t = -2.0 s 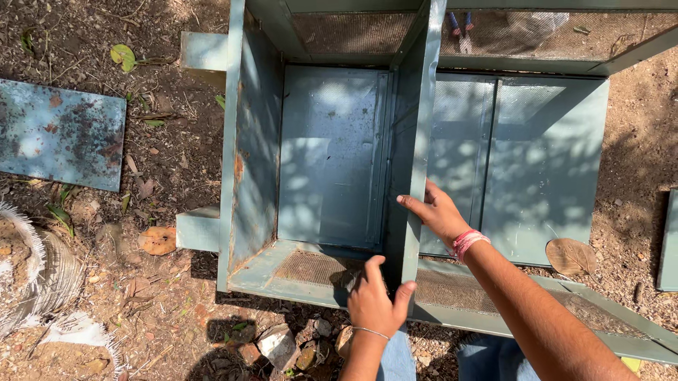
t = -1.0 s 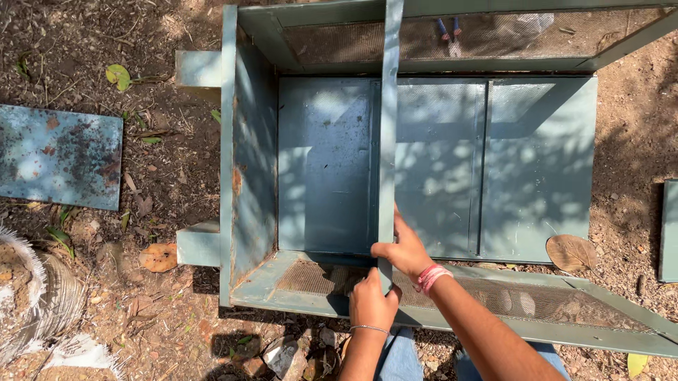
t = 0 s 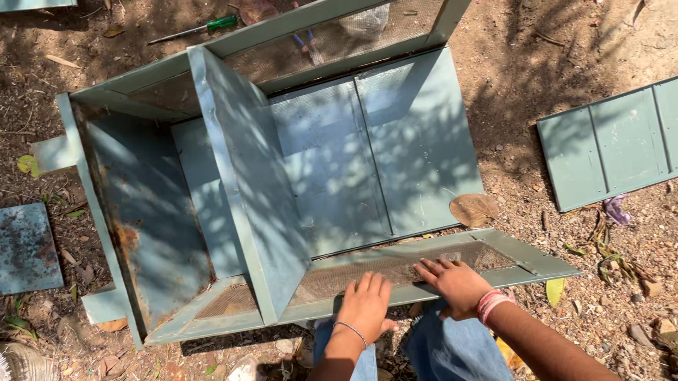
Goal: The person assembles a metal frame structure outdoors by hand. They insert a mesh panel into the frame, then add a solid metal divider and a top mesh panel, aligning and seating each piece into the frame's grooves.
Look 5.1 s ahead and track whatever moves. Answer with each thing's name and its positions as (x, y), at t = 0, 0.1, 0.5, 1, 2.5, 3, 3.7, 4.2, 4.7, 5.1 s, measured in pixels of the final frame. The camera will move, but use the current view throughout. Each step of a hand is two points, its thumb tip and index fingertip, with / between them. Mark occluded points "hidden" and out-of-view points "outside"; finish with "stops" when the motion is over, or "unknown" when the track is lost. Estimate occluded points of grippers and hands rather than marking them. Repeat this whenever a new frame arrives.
large green metal tray panel: (252, 190) (252, 190) (252, 190) (252, 190) (252, 190) (252, 190) (266, 175) (260, 182) (271, 183) (332, 156)
green metal-framed mesh panel: (366, 279) (368, 281) (371, 273) (376, 273) (354, 272) (346, 275) (352, 279) (358, 282) (357, 281) (365, 276)
left hand: (393, 325)/(382, 284) (391, 305)/(387, 284) (385, 298)/(386, 280) (392, 293)/(390, 275) (399, 290)/(385, 272) (372, 243)/(339, 199) (276, 251)/(257, 195) (270, 254)/(249, 202) (304, 241)/(284, 246) (340, 234)/(329, 237)
right hand: (442, 312)/(419, 265) (462, 291)/(439, 263) (467, 282)/(451, 263) (472, 273)/(454, 253) (455, 284)/(441, 256) (435, 297)/(426, 256) (438, 296)/(403, 277) (438, 289)/(410, 275) (433, 288)/(417, 276) (431, 292)/(417, 275)

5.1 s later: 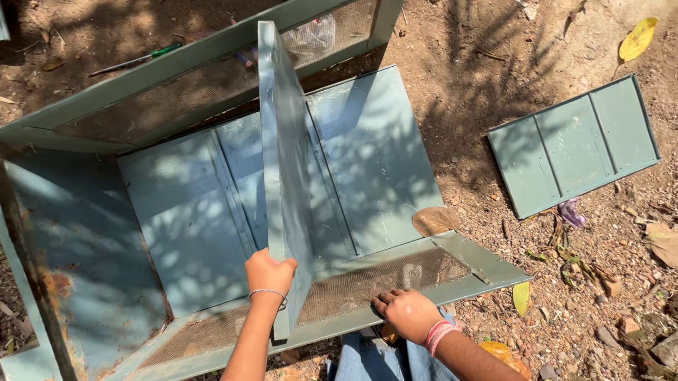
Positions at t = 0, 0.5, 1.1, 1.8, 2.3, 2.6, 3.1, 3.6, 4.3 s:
large green metal tray panel: (286, 180) (397, 142) (520, 82) (475, 118) (486, 138) (363, 172) stops
green ribbed metal shelf with rusty underside: (572, 146) (572, 146) (572, 146) (535, 189) (611, 176) (534, 136) (361, 171) (216, 221) (211, 278)
green metal-framed mesh panel: (323, 304) (322, 308) (266, 334) stops
left hand: (291, 262)/(281, 265) (380, 236)/(373, 226) (453, 149)/(457, 142) (448, 157)/(451, 153) (425, 166)/(420, 163) (398, 135)/(390, 152) (300, 268)/(230, 218) (201, 301)/(178, 313) (183, 232)/(167, 240)
right hand: (391, 318)/(377, 300) (419, 302)/(425, 273) (447, 295)/(430, 267) (469, 202)/(470, 194) (578, 206)/(583, 200) (519, 230)/(526, 235) (437, 245)/(439, 243) (386, 193)/(393, 180) (319, 197)/(307, 165)

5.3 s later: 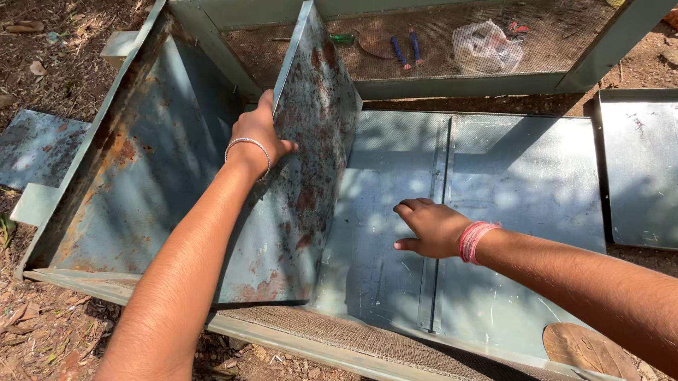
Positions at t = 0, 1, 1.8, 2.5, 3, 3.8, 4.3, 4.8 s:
green ribbed metal shelf with rusty underside: (297, 169) (286, 180) (289, 176) (289, 189) (293, 175) (287, 172) (290, 178) (288, 180)
green metal-framed mesh panel: (408, 44) (408, 44) (408, 44) (408, 44) (408, 52) (395, 50) (401, 56) (397, 58)
left hand: (292, 151)/(269, 94) (281, 155)/(257, 99) (282, 155)/(256, 99) (282, 158)/(255, 104) (280, 154)/(254, 102) (278, 152)/(249, 101) (279, 153)/(251, 101) (289, 152)/(250, 102)
right hand: (396, 247)/(399, 208) (404, 249)/(406, 216) (397, 223)/(405, 186) (427, 155)/(437, 92) (537, 43)/outside (544, 6)/(546, 12) (556, 12)/(555, 22) (570, 23)/(570, 31)

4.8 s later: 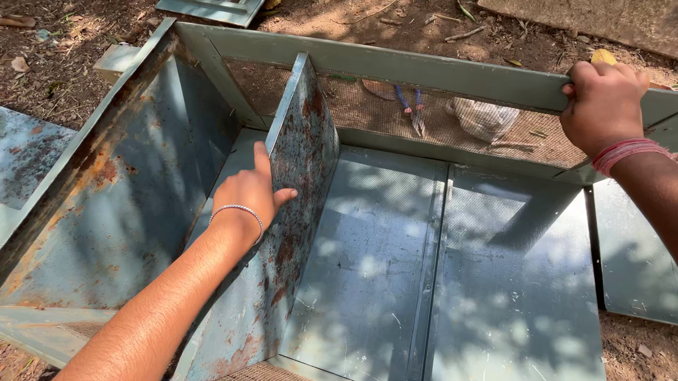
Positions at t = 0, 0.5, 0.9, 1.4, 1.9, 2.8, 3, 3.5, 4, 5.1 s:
green ribbed metal shelf with rusty underside: (284, 222) (331, 223) (307, 228) (295, 224) (278, 203) stops
green metal-framed mesh panel: (408, 108) (407, 107) (406, 113) (403, 106) (425, 104) (424, 107) (429, 106) (439, 105) (450, 101) (471, 102)
left hand: (291, 198)/(254, 143) (328, 214)/(319, 162) (289, 192)/(279, 149) (291, 192)/(252, 155) (383, 65)/(368, 63) (385, 65)/(365, 69) (388, 64)/(367, 66) (389, 63)/(368, 66) (384, 61)/(366, 58) (371, 61)/(354, 59)
right hand: (582, 95)/(582, 102) (561, 103)/(580, 80) (561, 115)/(567, 75) (545, 119)/(570, 78) (567, 93)/(585, 110) (581, 87)/(590, 106) (584, 90)/(590, 112) (589, 90)/(587, 105) (585, 79)/(584, 87) (657, 103)/(672, 61)

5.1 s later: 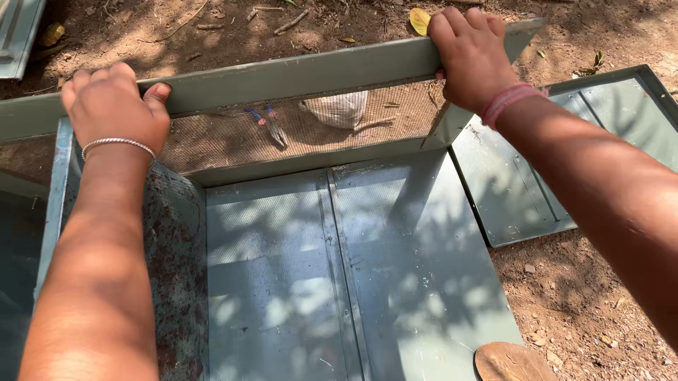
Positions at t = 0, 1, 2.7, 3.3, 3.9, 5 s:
large green metal tray panel: (551, 169) (551, 169) (551, 169) (594, 158) (595, 157) (653, 146)
green metal-framed mesh panel: (281, 119) (283, 123) (304, 121) (317, 127) (320, 117) (324, 120)
left hand: (155, 94)/(130, 97) (174, 113)/(117, 77) (316, 166)/(313, 103) (346, 146)/(346, 76) (350, 111)/(335, 35) (335, 77)/(335, 70)
right hand: (443, 74)/(437, 35) (464, 83)/(437, 36) unknown

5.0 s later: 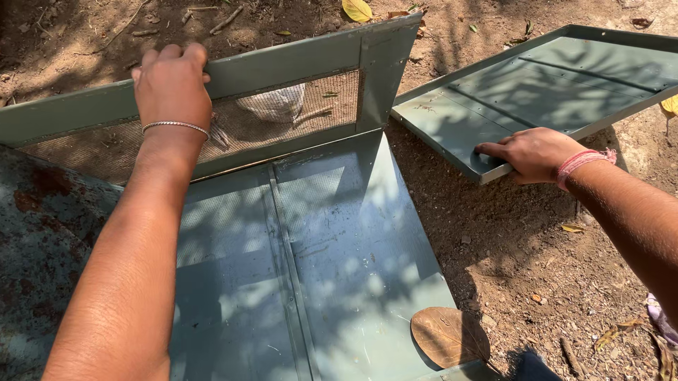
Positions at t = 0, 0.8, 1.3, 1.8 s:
large green metal tray panel: (540, 95) (511, 111) (493, 109) (493, 109)
green metal-framed mesh panel: (201, 119) (184, 132) (180, 127) (177, 122)
left hand: (201, 74)/(198, 68) (199, 78)/(199, 75) (210, 105)/(185, 63) (205, 99)/(170, 40)
right hand: (508, 170)/(476, 146) (492, 198)/(468, 172) (378, 111)/(396, 56) (376, 102)/(387, 59)

